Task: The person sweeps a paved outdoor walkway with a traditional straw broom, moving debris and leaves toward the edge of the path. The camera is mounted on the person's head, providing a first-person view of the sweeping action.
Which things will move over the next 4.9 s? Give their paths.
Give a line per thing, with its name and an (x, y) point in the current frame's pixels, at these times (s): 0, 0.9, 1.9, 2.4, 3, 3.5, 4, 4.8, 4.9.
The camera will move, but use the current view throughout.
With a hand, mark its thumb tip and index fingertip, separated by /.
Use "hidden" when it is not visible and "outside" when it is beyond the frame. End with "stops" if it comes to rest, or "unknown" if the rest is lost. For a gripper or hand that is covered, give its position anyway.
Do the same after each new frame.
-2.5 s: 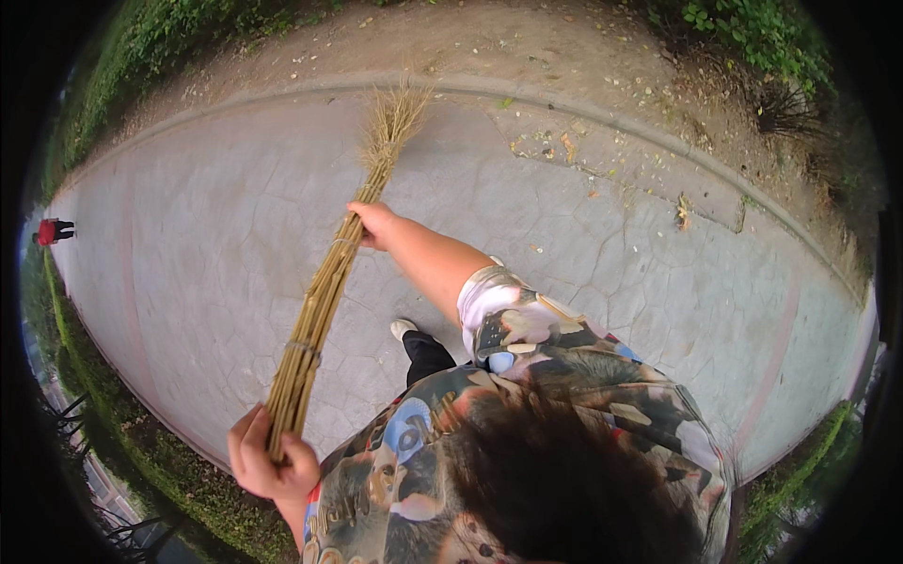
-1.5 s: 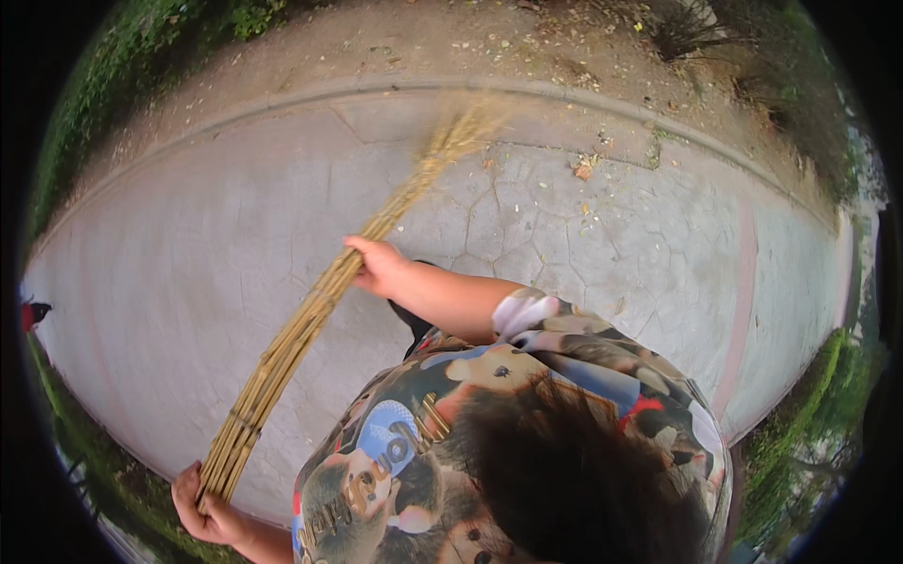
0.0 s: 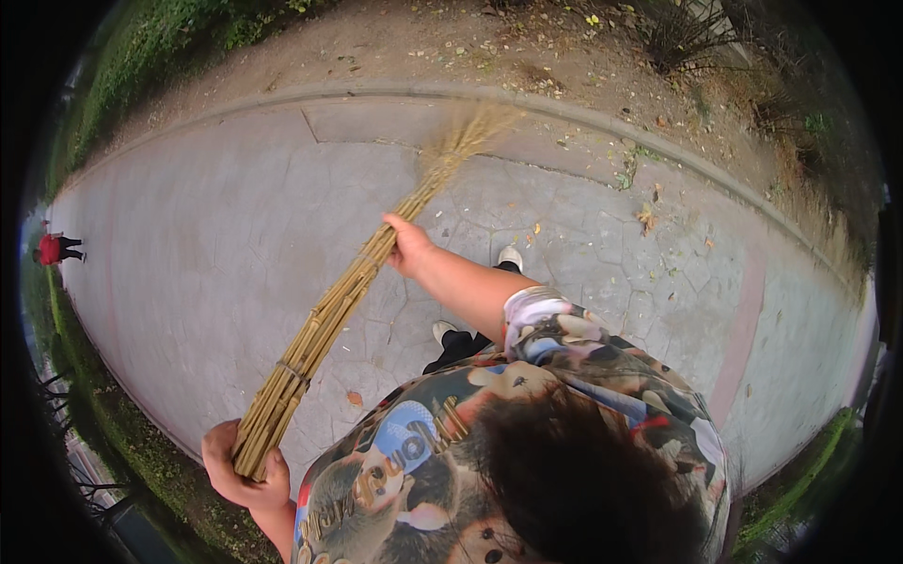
straw broom with bamboo handle: (364, 268) (654, 163) (657, 141) (680, 155) (637, 207) (593, 181) (681, 95) (643, 108) (612, 104)
left hand: (278, 444)/(236, 423) (652, 127)/(633, 96) (638, 102)/(616, 73) (620, 96)/(622, 78) (610, 54)/(606, 74) (673, 96)/(676, 115) (719, 16)/(728, 37) (721, 59)/(724, 78) (702, 77)/(697, 91)
right hand: (387, 213)/(385, 223) (645, 175)/(639, 179) (636, 151)/(631, 156) (683, 179)/(676, 180) (620, 255)/(616, 249) (539, 231)/(539, 224) (662, 122)/(652, 121) (601, 139)/(599, 136) (559, 138)/(561, 135)

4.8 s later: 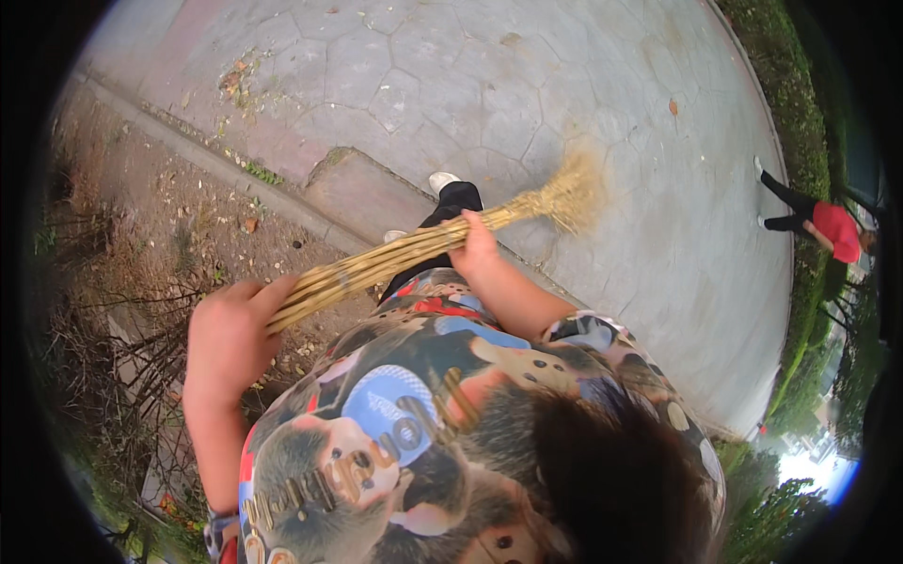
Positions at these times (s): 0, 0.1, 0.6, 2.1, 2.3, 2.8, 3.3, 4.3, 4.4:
straw broom with bamboo handle: (444, 237) (481, 252) (251, 279) (534, 147) (439, 120) (588, 162) (669, 285) (709, 178) (725, 196)
left hand: (264, 329)/(281, 285) (341, 283)/(370, 254) (241, 469)/(206, 430) (464, 312)/(456, 250) (434, 379)/(391, 349) (507, 341)/(478, 320) (677, 301)/(681, 282) (699, 311)/(692, 284) (721, 291)/(716, 262)
right hand: (464, 210)/(457, 215) (504, 228)/(495, 231) (252, 247)/(260, 248) (485, 161)/(491, 166) (408, 147)/(421, 143) (561, 164)/(571, 165) (654, 270)/(647, 272) (681, 179)/(678, 176) (697, 187)/(694, 188)

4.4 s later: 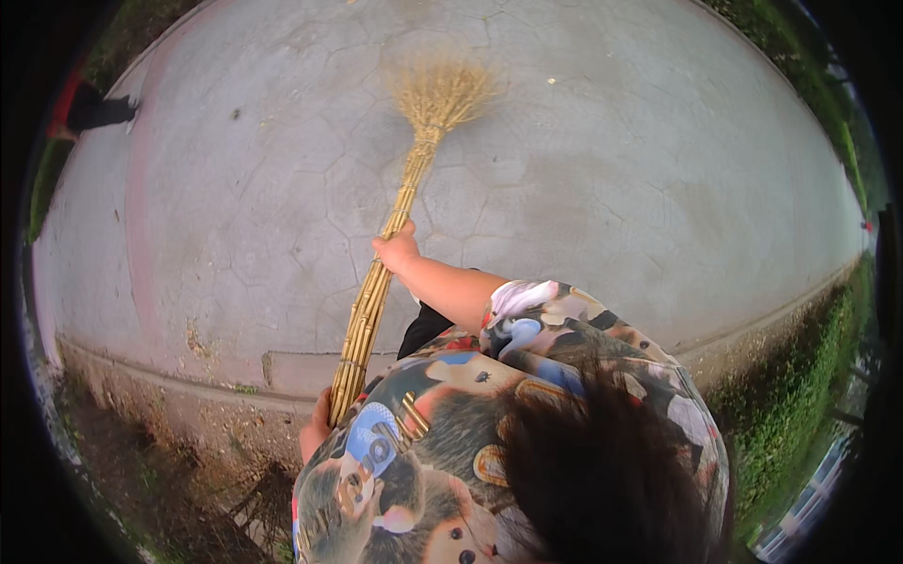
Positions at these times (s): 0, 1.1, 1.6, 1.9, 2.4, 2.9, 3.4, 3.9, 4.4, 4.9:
straw broom with bamboo handle: (398, 220) (411, 148) (464, 78) (598, 99) (569, 52) (371, 6) outside outside outside outside
left hand: (353, 412)/(331, 383) (384, 332)/(357, 298) (395, 204)/(374, 179) (549, 62)/(554, 54) (532, 8)/(534, 3) (373, 69)/(342, 71) outside outside outside outside
right hand: (377, 242)/(404, 225) (386, 183)/(405, 177) (437, 107)/(458, 103) (597, 116)/(596, 124) (561, 75)/(560, 86) (353, 32)/(372, 31) (517, 13)/(531, 24) outside outside (583, 1)/(584, 9)

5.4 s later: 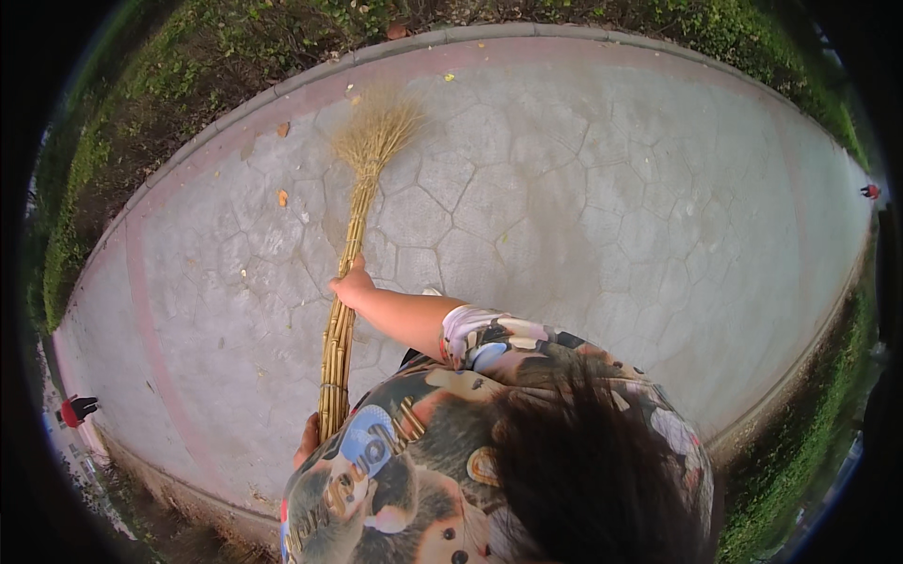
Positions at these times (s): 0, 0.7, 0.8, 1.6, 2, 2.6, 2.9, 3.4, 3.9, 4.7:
straw broom with bamboo handle: (351, 254) (617, 203) (640, 197) (488, 143) (659, 140) (693, 152) (647, 110) (702, 86) (702, 65) (578, 42)
left hand: (352, 439)/(329, 413) (561, 182)/(578, 167) (599, 163)/(613, 155) (599, 287)/(557, 286) (683, 223)/(664, 195) (705, 162)/(700, 145) (736, 183)/(715, 177) (721, 84)/(713, 73) (711, 51)/(708, 48) (716, 103)/(689, 87)
right hand: (338, 279)/(364, 253) (618, 207)/(617, 214) (635, 202)/(631, 208) (486, 182)/(487, 165) (628, 160)/(636, 158) (674, 155)/(672, 159) (628, 145)/(625, 139) (683, 97)/(687, 101) (689, 75)/(687, 76) (561, 85)/(549, 83)

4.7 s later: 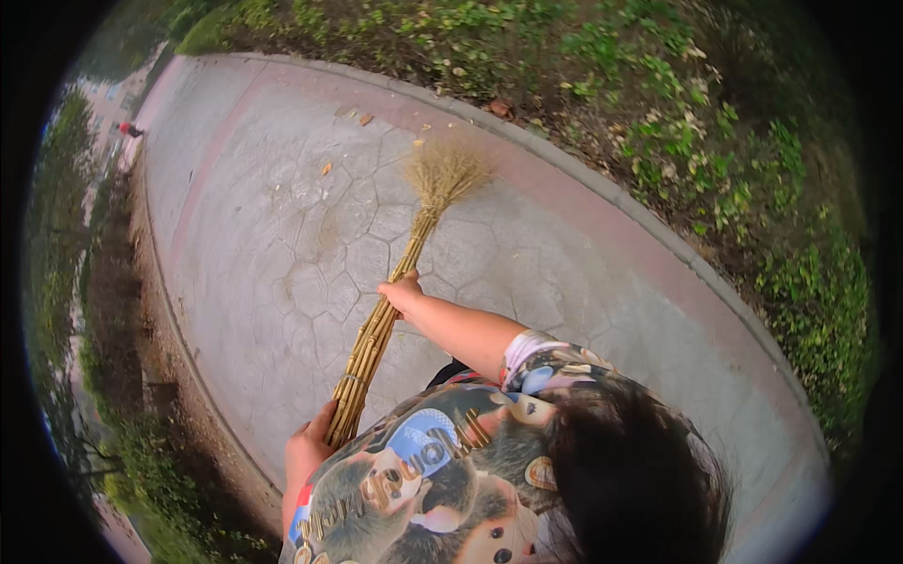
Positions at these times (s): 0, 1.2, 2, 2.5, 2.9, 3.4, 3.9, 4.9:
straw broom with bamboo handle: (402, 271) (260, 175) (263, 159) (217, 179) (233, 191) (206, 169) (244, 146) (241, 107)
left hand: (347, 440)/(332, 400) (177, 247)/(181, 225) (204, 183)/(211, 168) (156, 219)/(162, 204) (176, 192)/(185, 183) (167, 215)/(169, 200) (188, 159)/(196, 149) (214, 121)/(212, 128)
right hand: (382, 290)/(404, 277) (262, 196)/(282, 196) (288, 159)/(297, 163) (233, 184)/(244, 188) (270, 201)/(269, 207) (217, 174)/(228, 174) (278, 149)/(279, 156) (256, 116)/(259, 119)

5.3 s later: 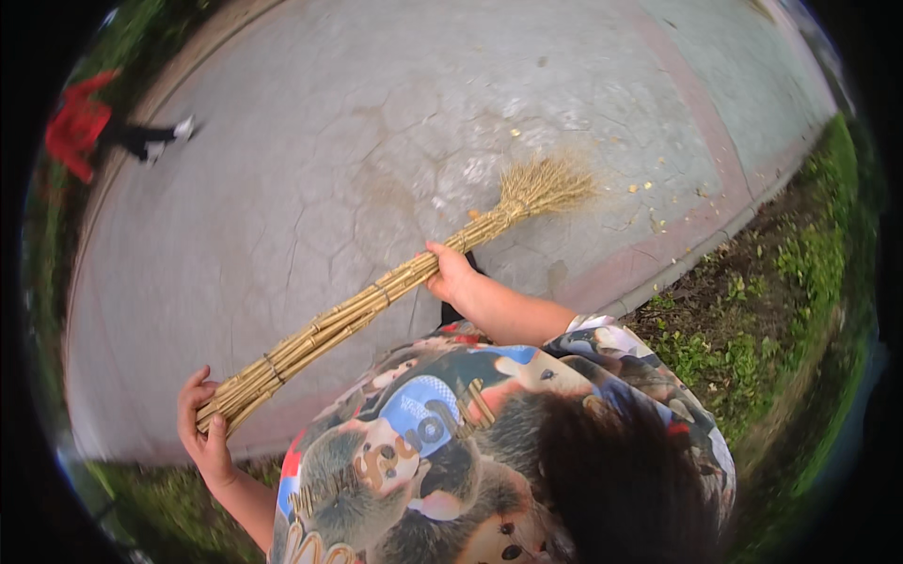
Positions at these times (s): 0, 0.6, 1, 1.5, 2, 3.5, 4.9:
straw broom with bamboo handle: (412, 272) (398, 375) (587, 281) (412, 282) (537, 176) (482, 1) outside
left hand: (225, 418)/(207, 388) (330, 526)/(302, 522) (510, 372)/(486, 354) (437, 507)/(383, 509) (453, 229)/(437, 215) outside outside
right hand: (426, 244)/(422, 248) (399, 335)/(399, 339) (604, 239)/(600, 241) (392, 252)/(393, 259) (554, 167)/(550, 173) (452, 25)/(451, 33) (454, 11)/(455, 16)

